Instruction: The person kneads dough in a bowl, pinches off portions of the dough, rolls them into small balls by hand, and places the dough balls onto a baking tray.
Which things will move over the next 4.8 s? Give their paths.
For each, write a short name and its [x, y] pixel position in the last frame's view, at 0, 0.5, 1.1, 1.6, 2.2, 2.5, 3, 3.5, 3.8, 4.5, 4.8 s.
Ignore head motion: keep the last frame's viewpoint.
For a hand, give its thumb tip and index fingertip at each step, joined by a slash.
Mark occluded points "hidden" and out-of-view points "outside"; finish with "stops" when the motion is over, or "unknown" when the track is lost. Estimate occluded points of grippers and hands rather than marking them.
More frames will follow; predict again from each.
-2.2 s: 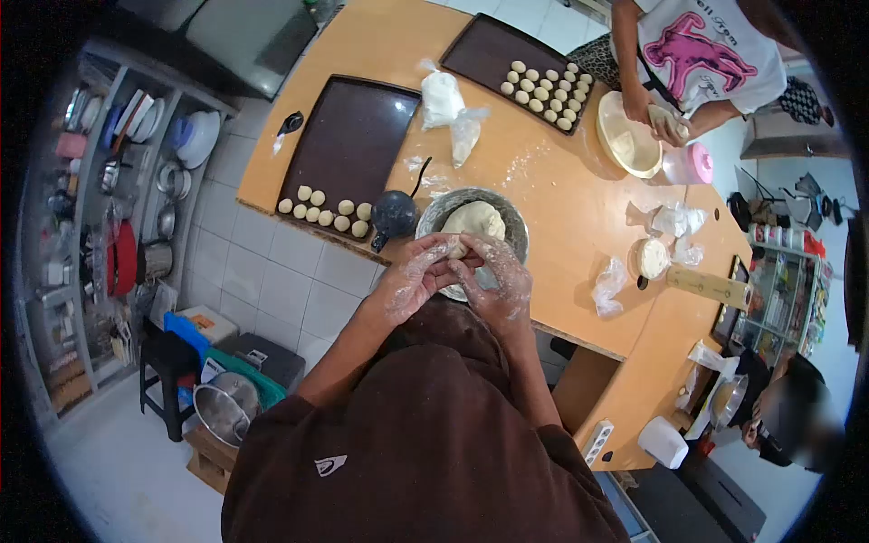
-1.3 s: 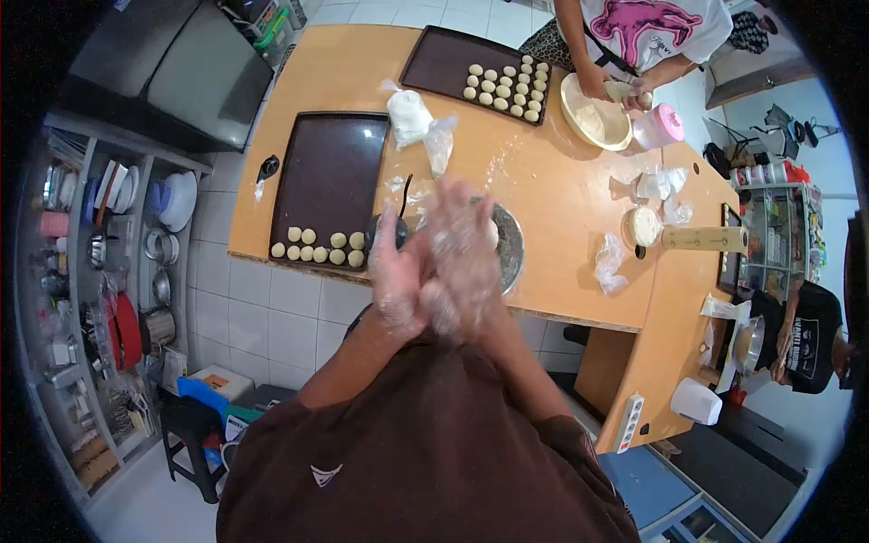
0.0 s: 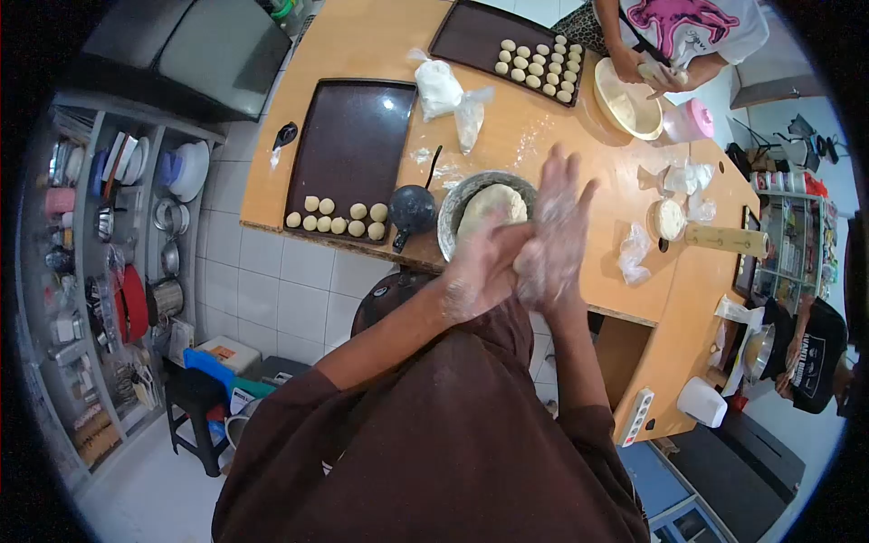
left hand: [501, 198]/[553, 214] [508, 194]/[558, 192] [485, 182]/[562, 198] [438, 224]/[544, 185] [512, 223]/[553, 216] [514, 220]/[550, 222] [523, 223]/[555, 222] [522, 204]/[554, 198] [510, 206]/[545, 211] [505, 206]/[537, 202] [480, 201]/[515, 201]
right hand: [508, 252]/[535, 169] [471, 285]/[482, 209] [488, 262]/[516, 188] [457, 279]/[481, 209] [470, 300]/[485, 232] [450, 277]/[467, 199] [477, 279]/[502, 198] [463, 260]/[489, 199] [467, 279]/[488, 207] [440, 241]/[461, 179] [425, 238]/[441, 183]

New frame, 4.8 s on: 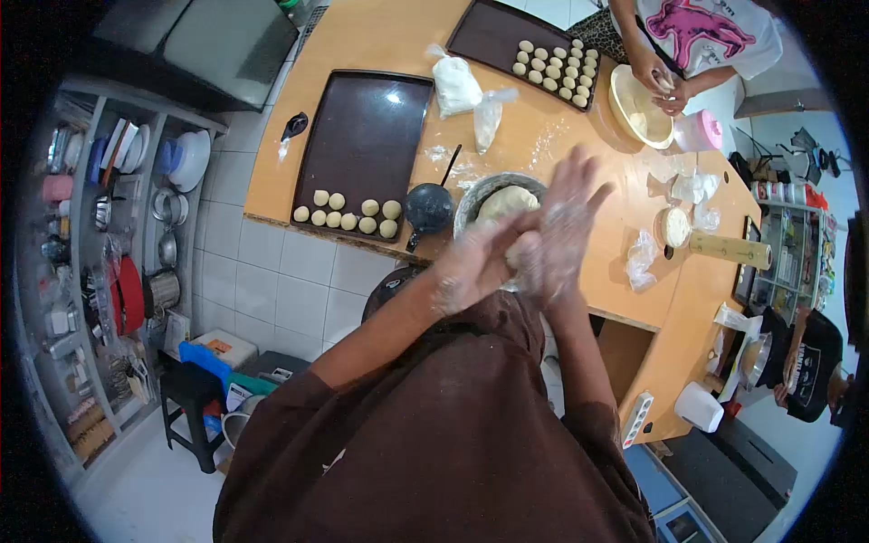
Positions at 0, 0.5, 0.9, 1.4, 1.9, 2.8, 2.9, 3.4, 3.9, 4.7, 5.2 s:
small dough ball: hidden hidden hidden hidden [435, 224] [377, 233] [374, 236] [345, 206] stops
left hand: [513, 206]/[543, 207] [526, 217]/[559, 194] [513, 196]/[556, 201] [475, 172]/[523, 172] [414, 189]/[453, 206] [352, 212]/[387, 200] [348, 216]/[383, 204] [312, 237]/[324, 232] [316, 222]/[307, 213] [314, 209]/[317, 191] [317, 208]/[318, 190]
right hand: [456, 241]/[473, 185] [463, 277]/[509, 213] [474, 251]/[502, 182] [457, 272]/[455, 204] [479, 197]/[487, 127] [391, 247]/[374, 227] [387, 250]/[368, 231] [343, 211]/[334, 200] [346, 207]/[345, 196] [353, 205]/[347, 194] [352, 213]/[342, 191]

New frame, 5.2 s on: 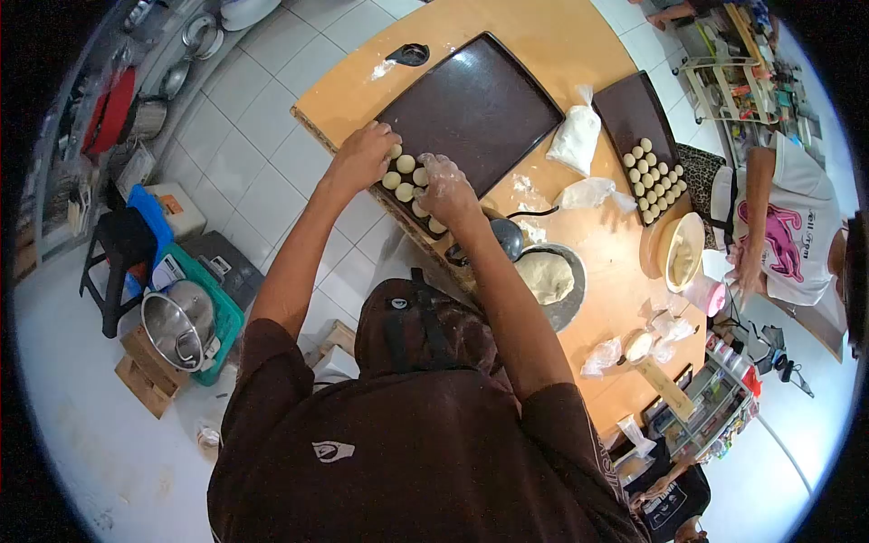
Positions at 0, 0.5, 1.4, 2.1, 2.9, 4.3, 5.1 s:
left hand: [384, 159]/[397, 141] [390, 157]/[397, 142] [395, 155]/[394, 139] [395, 165]/[393, 150] [420, 187]/[437, 173] [420, 190]/[435, 172] [418, 189]/[430, 177]
right hand: [418, 190]/[423, 162] [420, 191]/[422, 166] [432, 187]/[423, 167] [431, 189]/[426, 158] [544, 315]/[549, 302] [531, 321]/[541, 308] [527, 320]/[539, 307]

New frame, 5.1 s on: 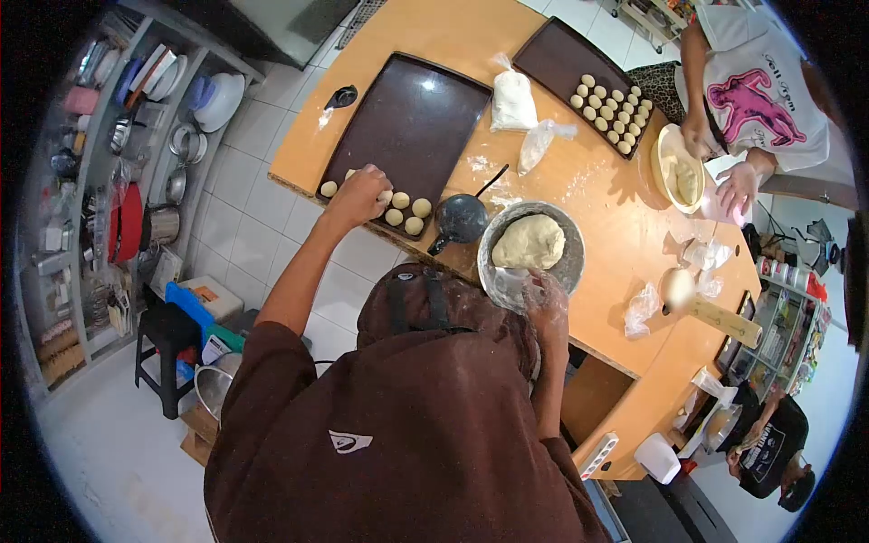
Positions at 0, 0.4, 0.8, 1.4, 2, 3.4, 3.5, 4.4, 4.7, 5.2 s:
left hand: [381, 201]/[388, 188] [378, 203]/[386, 179] [382, 202]/[389, 187] [384, 205]/[391, 181] [386, 206]/[390, 179] [540, 264]/[538, 233] [537, 263]/[537, 232] [530, 260]/[535, 229] [533, 253]/[535, 230] [532, 263]/[532, 227]
right hand: [525, 287]/[534, 269] [541, 285]/[552, 273] [540, 289]/[549, 276] [539, 288]/[550, 273] [536, 286]/[545, 273] [554, 241]/[560, 228] [554, 242]/[560, 228] [553, 252]/[558, 241] [558, 258]/[560, 253] [561, 273]/[560, 269]

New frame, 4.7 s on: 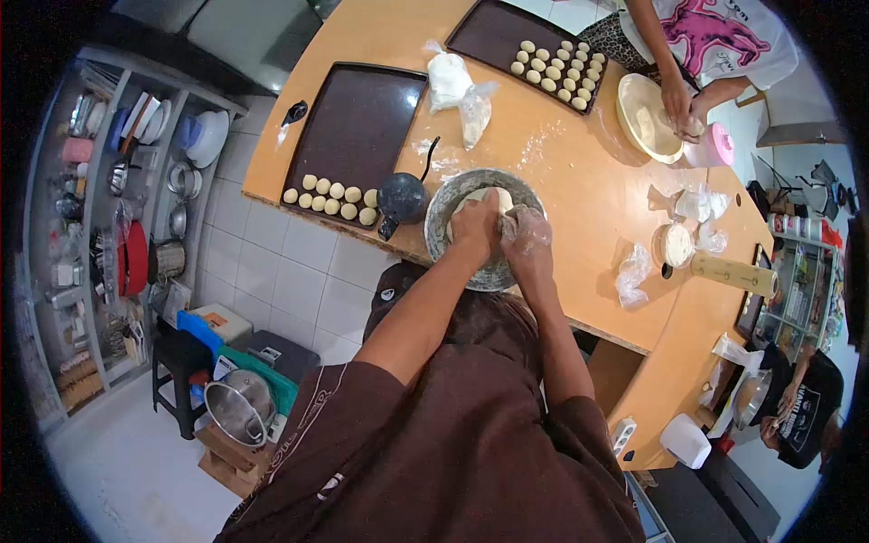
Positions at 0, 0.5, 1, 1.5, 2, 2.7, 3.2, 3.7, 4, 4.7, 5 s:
large dough lump: [487, 206] [496, 214] [493, 221] [492, 222] [490, 223] [488, 227] [481, 227] stops
left hand: [489, 224]/[487, 200] [491, 235]/[484, 198] [488, 248]/[486, 203] [479, 260]/[484, 214] [481, 253]/[486, 213] [481, 252]/[489, 218] [518, 231]/[526, 235] [503, 212]/[523, 239] [514, 194]/[543, 208] [545, 198]/[580, 207] [536, 204]/[570, 192]
right hand: [509, 221]/[510, 215] [518, 238]/[518, 234] [524, 244]/[520, 240] [507, 248]/[519, 231] [512, 250]/[517, 247] [526, 258]/[529, 258] [514, 256]/[520, 238] [493, 274]/[504, 248] [495, 259]/[511, 206] [553, 221]/[564, 159] [529, 236]/[542, 170]

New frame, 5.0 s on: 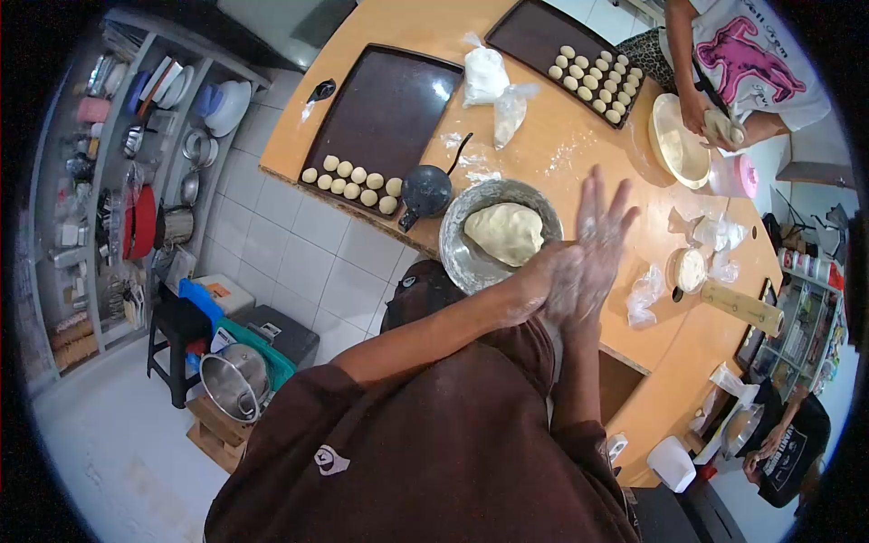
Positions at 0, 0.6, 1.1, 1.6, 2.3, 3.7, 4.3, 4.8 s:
left hand: [571, 219]/[602, 210] [544, 243]/[575, 252] [331, 195]/[332, 142] [330, 200]/[334, 152] [324, 198]/[336, 156] [328, 170]/[333, 161] stops
right hand: [563, 253]/[582, 186] [618, 248]/[584, 263] [589, 256]/[570, 277] [527, 267]/[531, 275] [493, 255]/[501, 262] [464, 247]/[475, 249] [463, 243]/[470, 250] [465, 243]/[478, 250]

